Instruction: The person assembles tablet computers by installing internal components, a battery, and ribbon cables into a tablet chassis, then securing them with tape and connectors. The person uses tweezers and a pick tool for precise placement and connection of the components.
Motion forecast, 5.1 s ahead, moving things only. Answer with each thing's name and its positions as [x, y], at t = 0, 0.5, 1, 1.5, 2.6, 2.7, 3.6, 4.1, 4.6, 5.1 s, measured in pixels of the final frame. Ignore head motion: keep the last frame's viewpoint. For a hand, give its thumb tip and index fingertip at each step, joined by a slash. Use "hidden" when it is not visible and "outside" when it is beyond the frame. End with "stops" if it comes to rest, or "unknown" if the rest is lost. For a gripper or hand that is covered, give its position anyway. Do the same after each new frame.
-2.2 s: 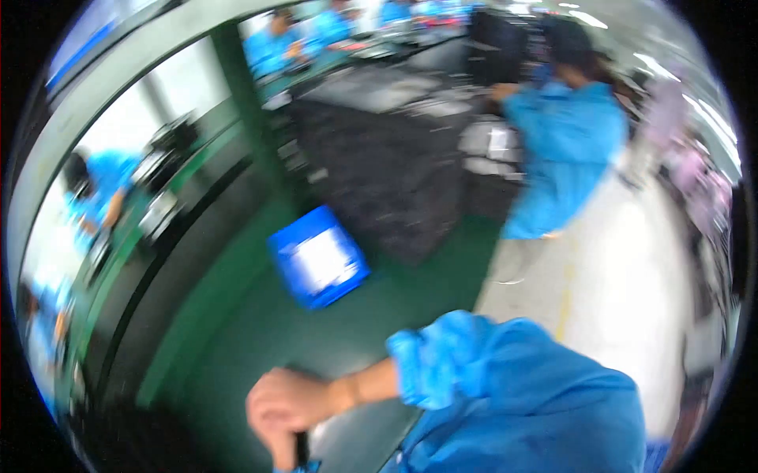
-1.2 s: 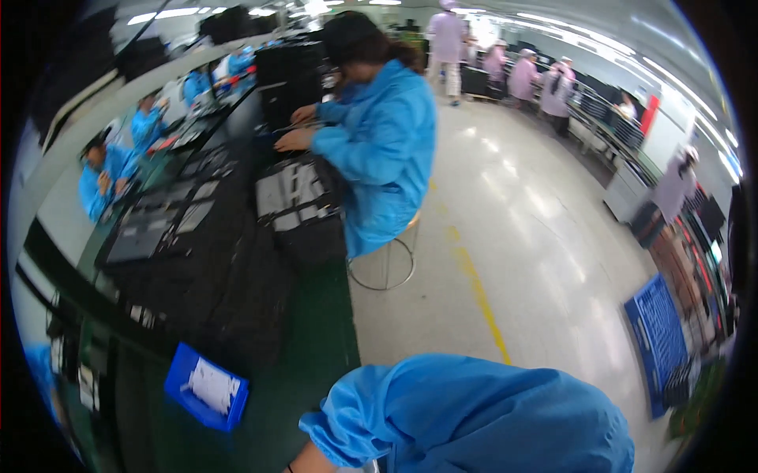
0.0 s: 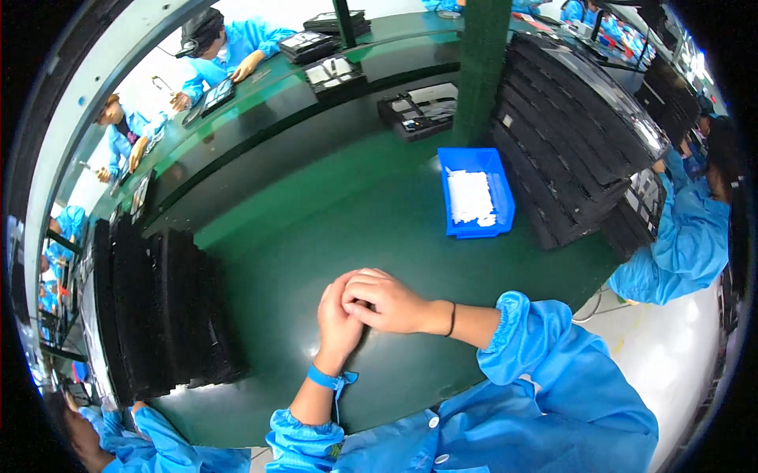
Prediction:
open tablet chassis: [424, 109] [424, 109] [413, 122] [399, 132] [369, 286] [365, 291] stops
left hand: [362, 299]/[359, 276] [354, 280]/[361, 271] [356, 285]/[362, 276] [349, 278]/[356, 270] [377, 352]/[329, 322] [365, 329]/[337, 302] [365, 344]/[364, 353] [368, 313]/[356, 305] [364, 303]/[356, 301] [351, 296]/[336, 279]
right hand: [351, 312]/[354, 308] [357, 96]/[363, 98] [410, 107]/[416, 100] [405, 97]/[398, 94] [399, 265]/[403, 226] [395, 270]/[386, 235] [380, 346]/[373, 333] [454, 205]/[455, 201] [401, 329]/[380, 310] [386, 317]/[363, 294]

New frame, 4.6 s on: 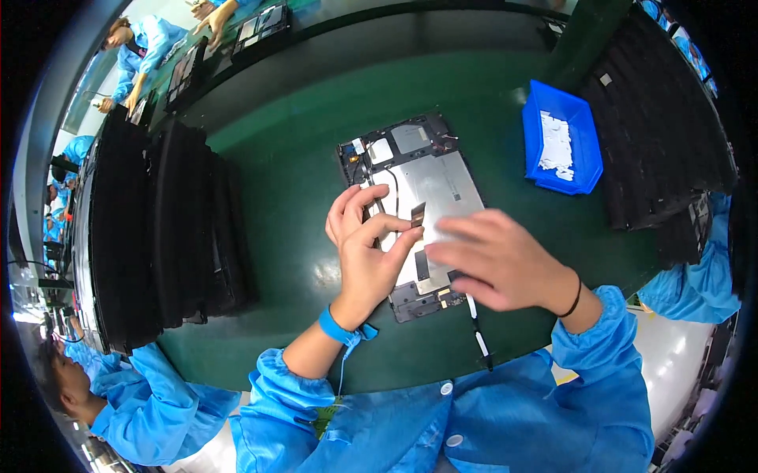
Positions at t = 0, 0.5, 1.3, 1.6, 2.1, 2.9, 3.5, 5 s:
left hand: [417, 235]/[408, 232] [402, 224]/[388, 200] [445, 301]/[470, 298] [446, 288]/[459, 282] [434, 279]/[455, 272] [446, 229]/[430, 226] [448, 230]/[434, 226] [443, 233]/[433, 217]
right hand: [460, 276]/[443, 249] [443, 257]/[421, 225] [464, 281]/[453, 268] [467, 281]/[454, 264] [463, 269]/[453, 254] [488, 263]/[481, 256] [472, 270]/[466, 265] [470, 275]/[467, 269]

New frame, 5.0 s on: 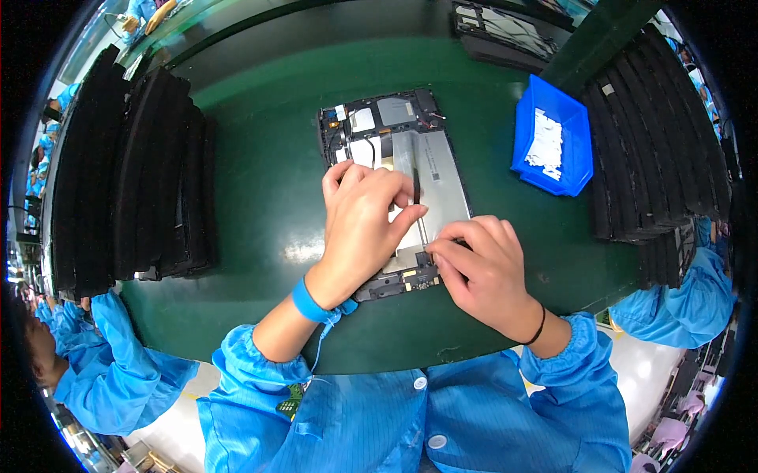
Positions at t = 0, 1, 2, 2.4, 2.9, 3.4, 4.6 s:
open tablet chassis: [396, 195] [402, 196] [41, 204] [36, 189] stops
open tablet chassis: [503, 30] [503, 30] [503, 30] [503, 30] [402, 29] [377, 18] [401, 219]
left hand: [419, 214]/[410, 195] [351, 204]/[314, 173] [358, 193]/[348, 154] [357, 190]/[360, 176] [336, 191]/[343, 185] [331, 179]/[341, 176] [391, 222]/[380, 193]
right hand: [442, 261]/[440, 253] [455, 204]/[469, 166] [75, 163]/[95, 92] [422, 0]/outside [436, 29]/[440, 29] [428, 21]/[435, 4] [445, 189]/[439, 162]

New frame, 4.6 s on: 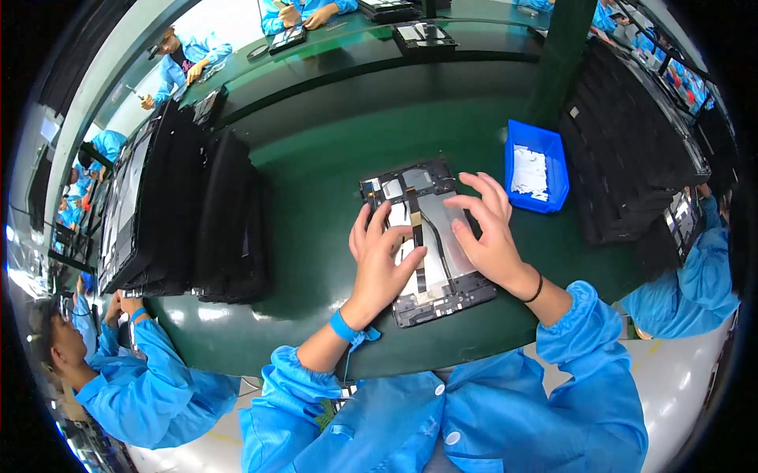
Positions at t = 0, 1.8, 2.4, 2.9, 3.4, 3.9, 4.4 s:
open tablet chassis: [426, 242] [422, 239] [418, 238] [418, 230] [428, 228] [430, 240] [431, 245]
left hand: [421, 255]/[411, 232] [421, 253]/[417, 249] [418, 245]/[406, 224] [431, 286]/[430, 274] [430, 287]/[433, 291] [435, 314]/[452, 314] [444, 248]/[435, 247]
right hand: [461, 224]/[454, 203] [448, 315]/[432, 303] [442, 285]/[426, 266] [439, 283]/[439, 276] [443, 279]/[442, 273] [448, 245]/[452, 242] [535, 176]/[535, 159]

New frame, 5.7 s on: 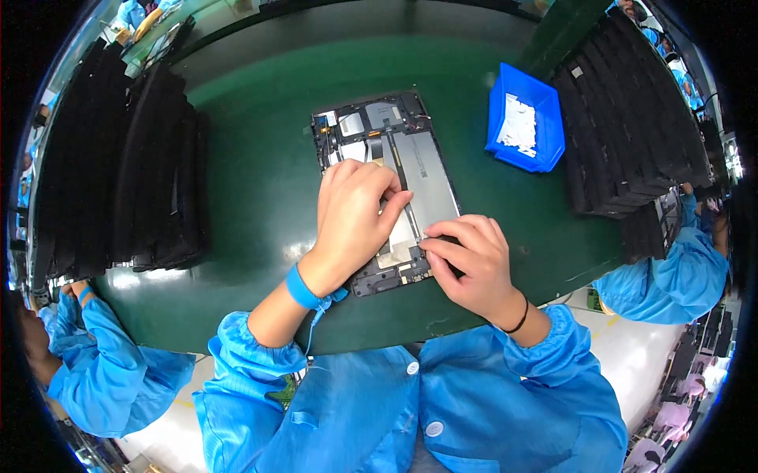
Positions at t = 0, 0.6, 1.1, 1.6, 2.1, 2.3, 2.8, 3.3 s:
open tablet chassis: [385, 193] [385, 190] [386, 190] [385, 190] [388, 191] [389, 191] [389, 192] [389, 171]
left hand: [408, 199]/[394, 196] [408, 200]/[396, 198] [408, 201]/[396, 199] [408, 202]/[396, 199] [412, 225]/[399, 178] [413, 231]/[401, 178] [395, 221]/[358, 158] [343, 198]/[325, 163]
right hand: [436, 256]/[431, 247] [433, 253]/[430, 245] [436, 252]/[430, 246] [436, 253]/[430, 248] [436, 254]/[432, 241] [448, 238]/[452, 202] [447, 229]/[462, 183] [451, 191]/[457, 146]

